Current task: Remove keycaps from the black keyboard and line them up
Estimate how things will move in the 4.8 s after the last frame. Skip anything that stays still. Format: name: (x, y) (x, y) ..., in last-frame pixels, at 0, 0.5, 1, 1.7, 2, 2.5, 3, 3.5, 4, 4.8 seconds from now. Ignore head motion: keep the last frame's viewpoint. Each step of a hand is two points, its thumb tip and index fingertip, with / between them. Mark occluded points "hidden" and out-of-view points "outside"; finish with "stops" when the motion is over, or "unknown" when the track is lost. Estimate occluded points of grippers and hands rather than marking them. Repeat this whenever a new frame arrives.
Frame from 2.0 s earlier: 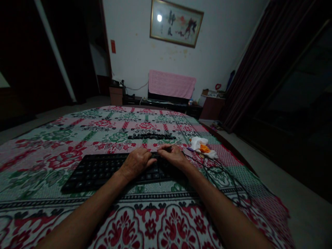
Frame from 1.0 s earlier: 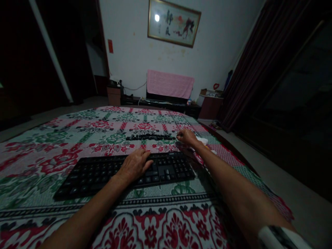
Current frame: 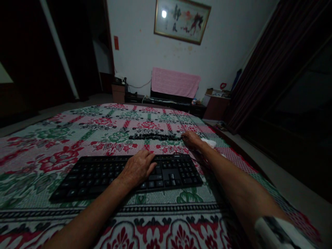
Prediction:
thin metal prying tool: (187, 136) (188, 136) (182, 147) (180, 151) (181, 150) (180, 150) (180, 151) (179, 151) (181, 151) (178, 153)
right hand: (184, 139)/(182, 139) (187, 139)/(184, 135) (175, 153)/(176, 151) (177, 149)/(177, 154) (179, 149)/(179, 152) (181, 155)/(177, 152) (177, 152)/(179, 152) (175, 154)/(173, 155) (177, 152)/(177, 155) (180, 152)/(178, 155)

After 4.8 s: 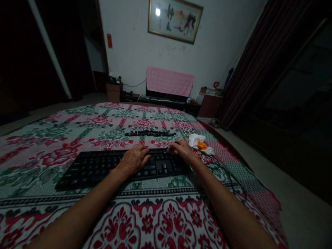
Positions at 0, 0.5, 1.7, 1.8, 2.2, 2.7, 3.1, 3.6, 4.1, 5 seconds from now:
thin metal prying tool: (170, 146) (166, 145) hidden hidden hidden hidden hidden hidden hidden (180, 137)
left hand: (149, 156)/(149, 154) (154, 157)/(153, 151) (154, 155)/(156, 152) (155, 155)/(156, 153) (157, 154)/(160, 148) (150, 152)/(149, 151) stops
right hand: (172, 145)/(171, 147) (166, 142)/(166, 145) (156, 154)/(156, 152) (156, 155)/(157, 153) (161, 151)/(161, 152) (180, 134)/(180, 135) (179, 135)/(179, 136) (178, 134)/(176, 131) (178, 134)/(175, 133) (184, 131)/(180, 137)

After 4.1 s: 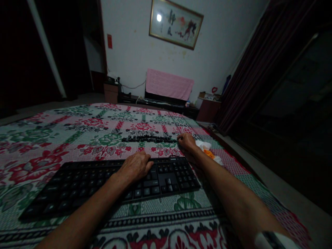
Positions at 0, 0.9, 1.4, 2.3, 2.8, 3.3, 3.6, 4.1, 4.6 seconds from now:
thin metal prying tool: hidden (187, 146) (180, 152) (177, 154) (179, 156) (177, 152) stops
right hand: (180, 140)/(178, 139) (191, 139)/(186, 145) (182, 152)/(181, 155) (177, 154)/(176, 158) (180, 149)/(179, 153) (176, 152)/(176, 156) (176, 151)/(174, 152) (181, 154)/(177, 154) (177, 152)/(174, 152)

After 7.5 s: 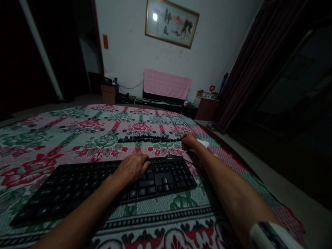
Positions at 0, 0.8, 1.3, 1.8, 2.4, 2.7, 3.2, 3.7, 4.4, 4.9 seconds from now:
thin metal prying tool: hidden (187, 149) (184, 154) (178, 155) (174, 154) (175, 154) (177, 155) (175, 155) (173, 156) hidden
left hand: (148, 163)/(147, 161) (148, 163)/(147, 161) (148, 162)/(148, 161) (148, 163)/(147, 161) (148, 162)/(148, 159) (172, 180)/(165, 159) (179, 193)/(170, 158) (174, 170)/(173, 162) (170, 165)/(167, 168) (168, 164)/(169, 159)
right hand: (184, 141)/(182, 140) (189, 144)/(183, 147) (185, 158)/(181, 154) (181, 159)/(175, 156) (176, 153)/(176, 154) (176, 152)/(176, 154) (181, 149)/(178, 154) (178, 147)/(176, 153) (176, 150)/(174, 152) (175, 158)/(172, 159)

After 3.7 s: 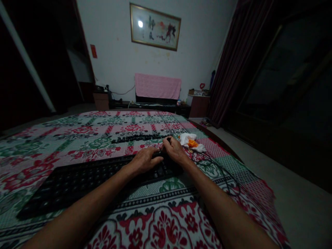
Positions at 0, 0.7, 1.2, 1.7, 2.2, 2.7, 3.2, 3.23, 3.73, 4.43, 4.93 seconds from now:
thin metal prying tool: (162, 147) (160, 147) hidden hidden hidden hidden (170, 135) (172, 134) (175, 127) (175, 127) (171, 137)
black keycap: hidden hidden hidden hidden hidden hidden (165, 141) (166, 140) (172, 135) (172, 135) hidden
left hand: (162, 160)/(162, 154) (158, 156)/(157, 160) (157, 157)/(159, 152) (156, 155)/(159, 152) (156, 154)/(159, 151) (154, 155)/(158, 152) (158, 150)/(158, 150) (158, 150)/(157, 152) (157, 151)/(156, 157) (157, 152)/(156, 157) (155, 154)/(157, 155)
right hand: (164, 139)/(163, 145) (162, 142)/(161, 144) (162, 150)/(160, 151) (159, 150)/(162, 156) (158, 150)/(162, 154) (157, 152)/(159, 153) (167, 141)/(168, 142) (168, 139)/(169, 140) (172, 133)/(174, 133) (173, 132)/(175, 133) (170, 133)/(168, 138)

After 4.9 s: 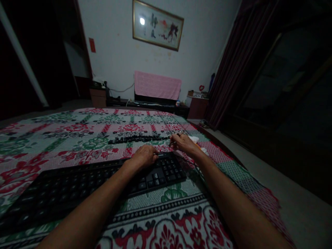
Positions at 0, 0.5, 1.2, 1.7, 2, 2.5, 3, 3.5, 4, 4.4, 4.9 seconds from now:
black keyboard: (99, 186) (99, 186) (99, 186) (99, 186) (99, 186) (99, 186) (99, 186) (99, 186) (102, 187) (107, 176) (111, 171)
thin metal prying tool: (174, 140) (176, 147) (170, 150) (166, 150) (170, 150) (170, 150) (170, 152) (170, 153) (173, 154) (175, 146) (165, 147)
left hand: (156, 157)/(158, 159) (159, 158)/(158, 160) (159, 157)/(159, 160) (159, 158)/(160, 158) (159, 158)/(158, 160) (165, 162)/(159, 162) (167, 166)/(164, 162) (157, 157)/(161, 156) (143, 159)/(148, 162) (146, 156)/(150, 155) (157, 151)/(159, 146)
right hand: (173, 136)/(170, 141) (175, 152)/(172, 150) (169, 147)/(171, 154) (167, 149)/(168, 155) (171, 147)/(171, 154) (171, 147)/(171, 154) (167, 152)/(166, 155) (175, 147)/(172, 153) (174, 147)/(173, 153) (174, 144)/(171, 149) (171, 140)/(168, 145)

